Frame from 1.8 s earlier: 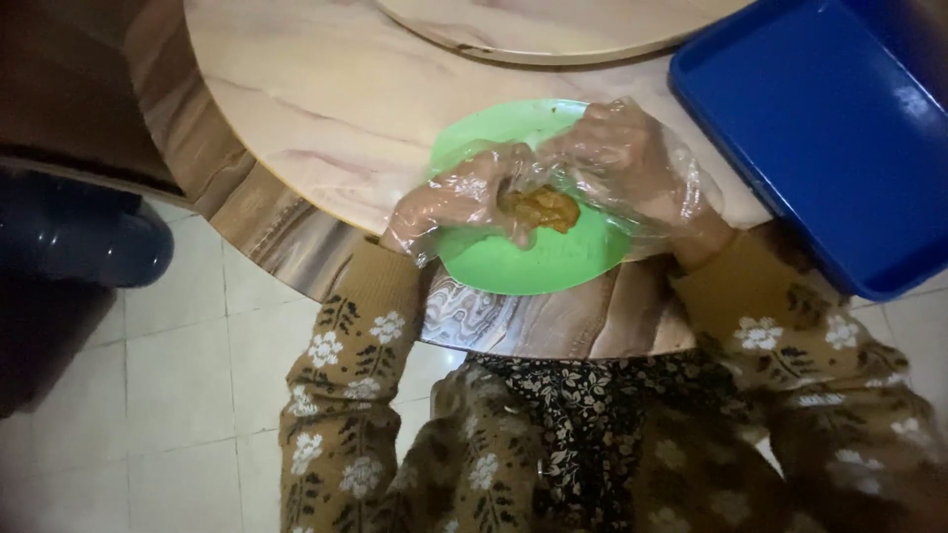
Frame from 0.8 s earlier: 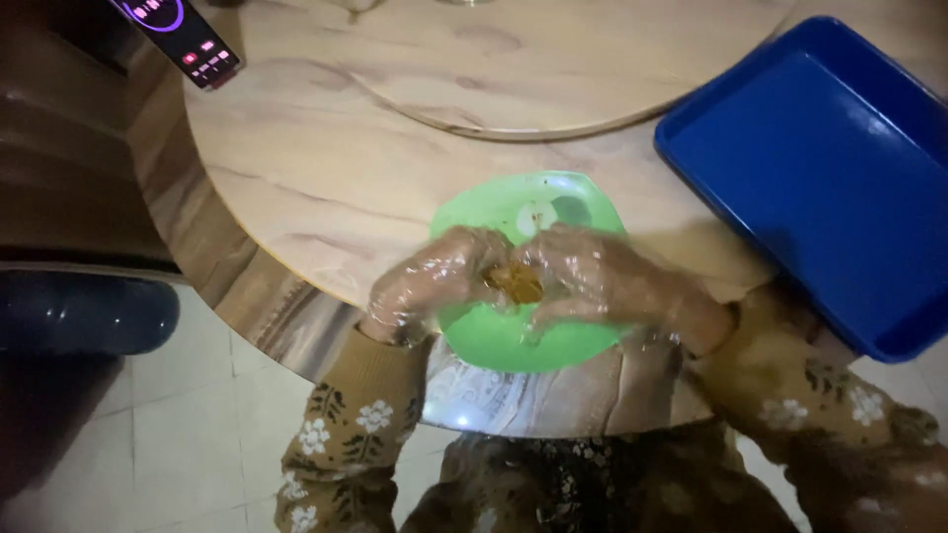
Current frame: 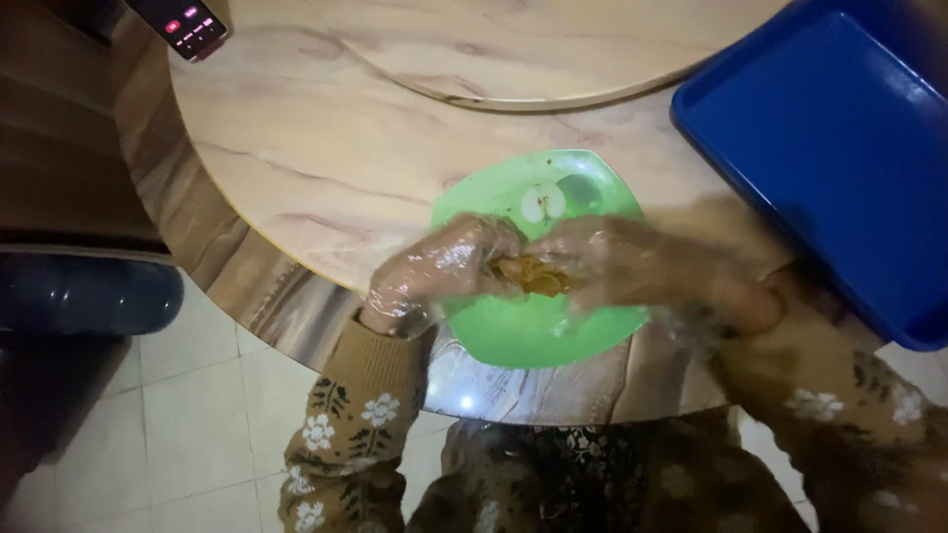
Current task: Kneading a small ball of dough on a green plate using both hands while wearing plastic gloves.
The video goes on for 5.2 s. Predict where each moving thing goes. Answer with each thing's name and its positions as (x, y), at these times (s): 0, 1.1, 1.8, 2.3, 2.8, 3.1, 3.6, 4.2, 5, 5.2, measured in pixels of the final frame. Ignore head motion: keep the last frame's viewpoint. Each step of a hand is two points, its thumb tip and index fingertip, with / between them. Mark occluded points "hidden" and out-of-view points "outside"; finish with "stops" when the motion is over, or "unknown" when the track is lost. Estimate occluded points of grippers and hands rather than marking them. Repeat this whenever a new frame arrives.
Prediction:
brown dough ball: (533, 275) (538, 273) (519, 270) (521, 270) (531, 270) (522, 259) (507, 258) (525, 263) (521, 265) (530, 264)
left hand: (516, 296)/(513, 276) (505, 295)/(526, 246) (514, 301)/(534, 235) (513, 305)/(525, 244) (512, 273)/(506, 266) (505, 293)/(527, 243) (503, 277)/(513, 248) (499, 284)/(512, 246) (506, 281)/(505, 255) (512, 271)/(512, 240)
right hand: (560, 313)/(528, 270) (542, 260)/(527, 250) (541, 310)/(518, 274) (555, 293)/(542, 247) (579, 252)/(583, 253) (542, 285)/(534, 245) (528, 281)/(522, 243) (561, 277)/(545, 239) (546, 267)/(543, 265) (550, 275)/(542, 261)

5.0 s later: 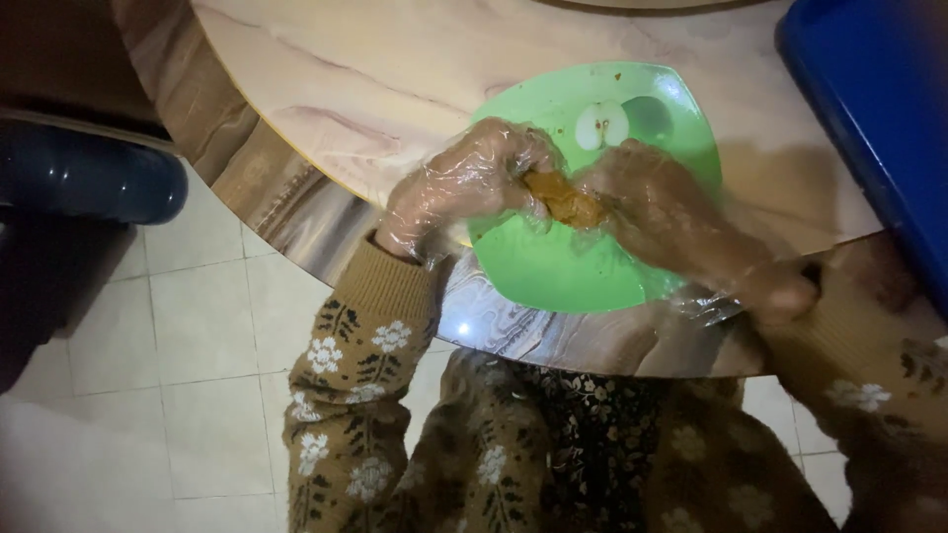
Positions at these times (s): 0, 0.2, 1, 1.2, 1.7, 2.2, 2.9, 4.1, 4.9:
brown dough ball: (567, 200) (582, 200) (573, 193) (574, 191) (559, 204) (565, 202) (570, 204) (538, 189) (568, 172)
left hand: (552, 217)/(555, 187) (563, 206)/(566, 170) (564, 197)/(542, 194) (572, 196)/(562, 190) (546, 230)/(556, 204) (561, 219)/(555, 199) (563, 222)/(569, 198) (546, 206)/(561, 182) (565, 201)/(565, 165)
right hand: (593, 206)/(589, 203) (601, 216)/(594, 198) (581, 192)/(583, 179) (593, 189)/(585, 192) (560, 240)/(569, 192) (570, 210)/(574, 195) (579, 230)/(576, 203) (547, 222)/(554, 194) (579, 193)/(588, 169)

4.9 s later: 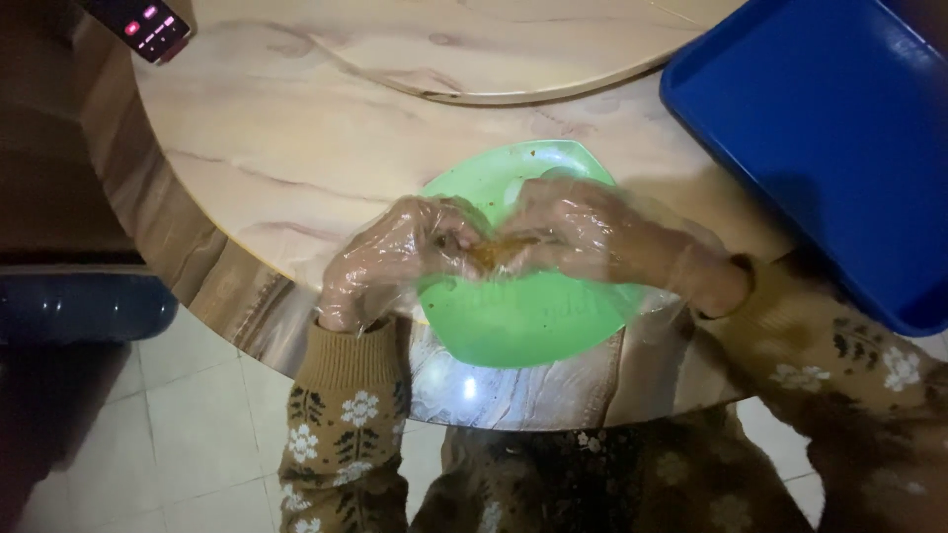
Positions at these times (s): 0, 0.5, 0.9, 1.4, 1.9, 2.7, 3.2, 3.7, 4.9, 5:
brown dough ball: (496, 252) (494, 269) (494, 270) (505, 271) (500, 273) hidden hidden hidden hidden hidden
left hand: (494, 280)/(491, 248) (484, 278)/(490, 257) (481, 296)/(494, 264) (459, 274)/(484, 266) (468, 280)/(492, 266) (445, 272)/(465, 256) (459, 237)/(474, 244) (460, 263)/(469, 255) (449, 267)/(469, 247) (448, 269)/(466, 248)
right hand: (511, 267)/(518, 243) (524, 274)/(534, 259) (521, 274)/(534, 269) (568, 261)/(537, 248) (521, 279)/(513, 250) (476, 263)/(465, 254) (481, 304)/(507, 297) (488, 291)/(518, 292) (471, 348)/(483, 289) (471, 337)/(492, 283)

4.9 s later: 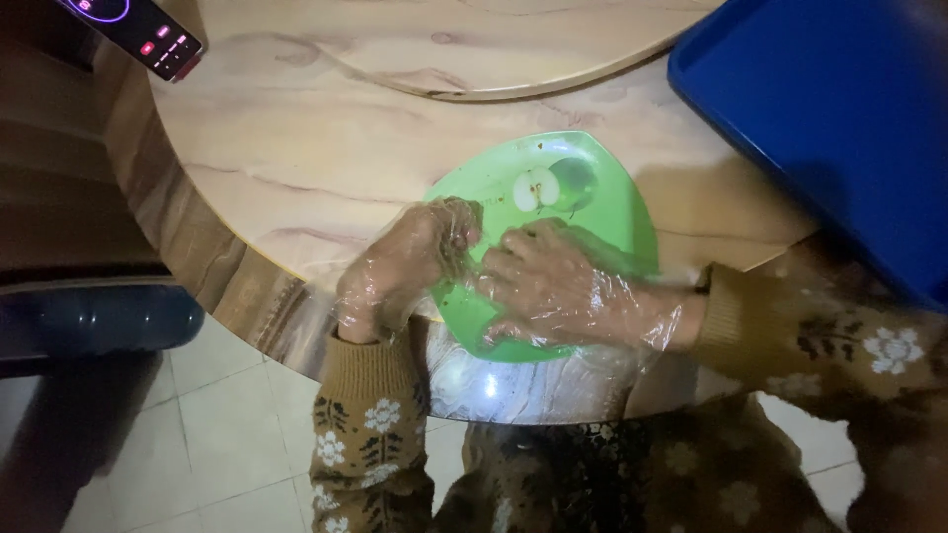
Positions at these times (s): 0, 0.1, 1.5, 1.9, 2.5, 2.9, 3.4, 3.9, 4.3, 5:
right hand: (488, 342)/(496, 284) (487, 332)/(505, 277) (484, 328)/(488, 271) (481, 289)/(510, 276) (479, 328)/(487, 268) (498, 300)/(509, 274) (481, 316)/(493, 253) (491, 292)/(500, 280) (480, 296)/(505, 283) (512, 283)/(492, 268)

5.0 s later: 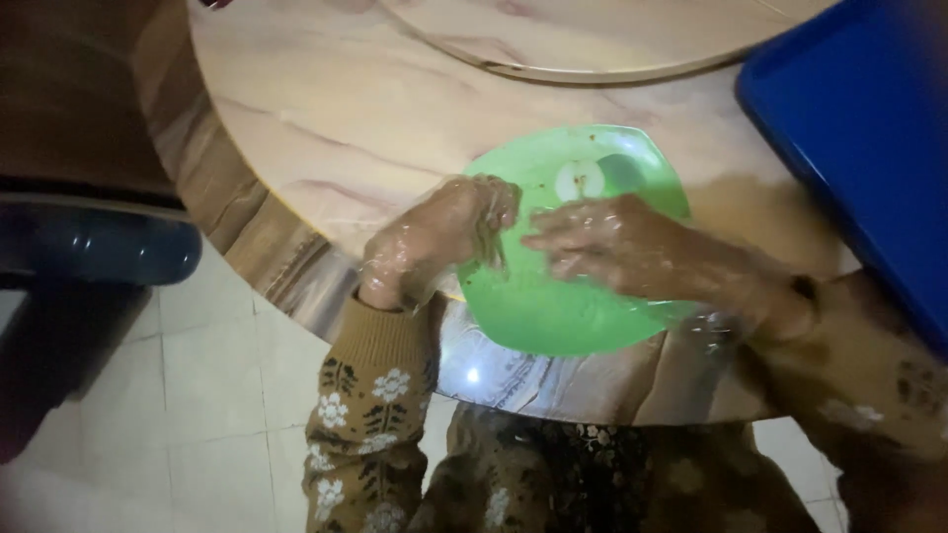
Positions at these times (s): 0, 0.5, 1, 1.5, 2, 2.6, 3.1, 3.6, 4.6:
brown dough ball: hidden (567, 251) (563, 243) (550, 235) (576, 218) (587, 229) (558, 230) (558, 230) (571, 226)
left hand: (503, 234)/(509, 233) (482, 246)/(508, 234) (481, 235)/(502, 237) (535, 274)/(517, 227) (584, 254)/(583, 205) (632, 251)/(618, 150) (707, 237)/(738, 232) (850, 301)/(848, 293) (563, 247)/(557, 193)
right hand: (548, 271)/(528, 252) (558, 275)/(550, 247) (547, 238)/(540, 214) (585, 229)/(563, 238) (709, 121)/(665, 123) (783, 63)/(703, 41) (796, 67)/(722, 43) (661, 184)/(619, 143) (610, 245)/(585, 223)

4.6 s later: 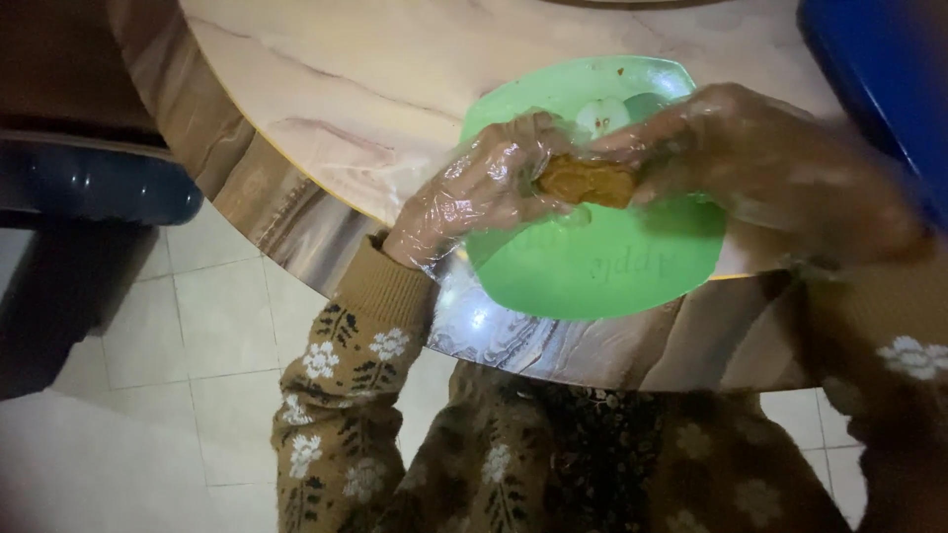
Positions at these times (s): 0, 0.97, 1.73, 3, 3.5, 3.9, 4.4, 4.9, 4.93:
brown dough ball: (587, 182) (576, 178) (566, 186) (568, 189) (574, 193) (573, 179) (556, 178) (574, 189) (576, 192)
left hand: (577, 205)/(573, 143) (567, 194)/(567, 166) (599, 208)/(552, 206) (575, 209)/(567, 187) (567, 185)/(545, 188) (580, 198)/(546, 200) (567, 186)/(520, 199) (523, 200)/(531, 193) (513, 197)/(532, 196)
right hand: (630, 207)/(604, 180) (589, 170)/(599, 171) (622, 125)/(586, 154) (628, 162)/(575, 172) (610, 204)/(576, 151) (564, 193)/(566, 192) (600, 130)/(587, 140) (607, 166)/(589, 156) (603, 176)/(584, 158)

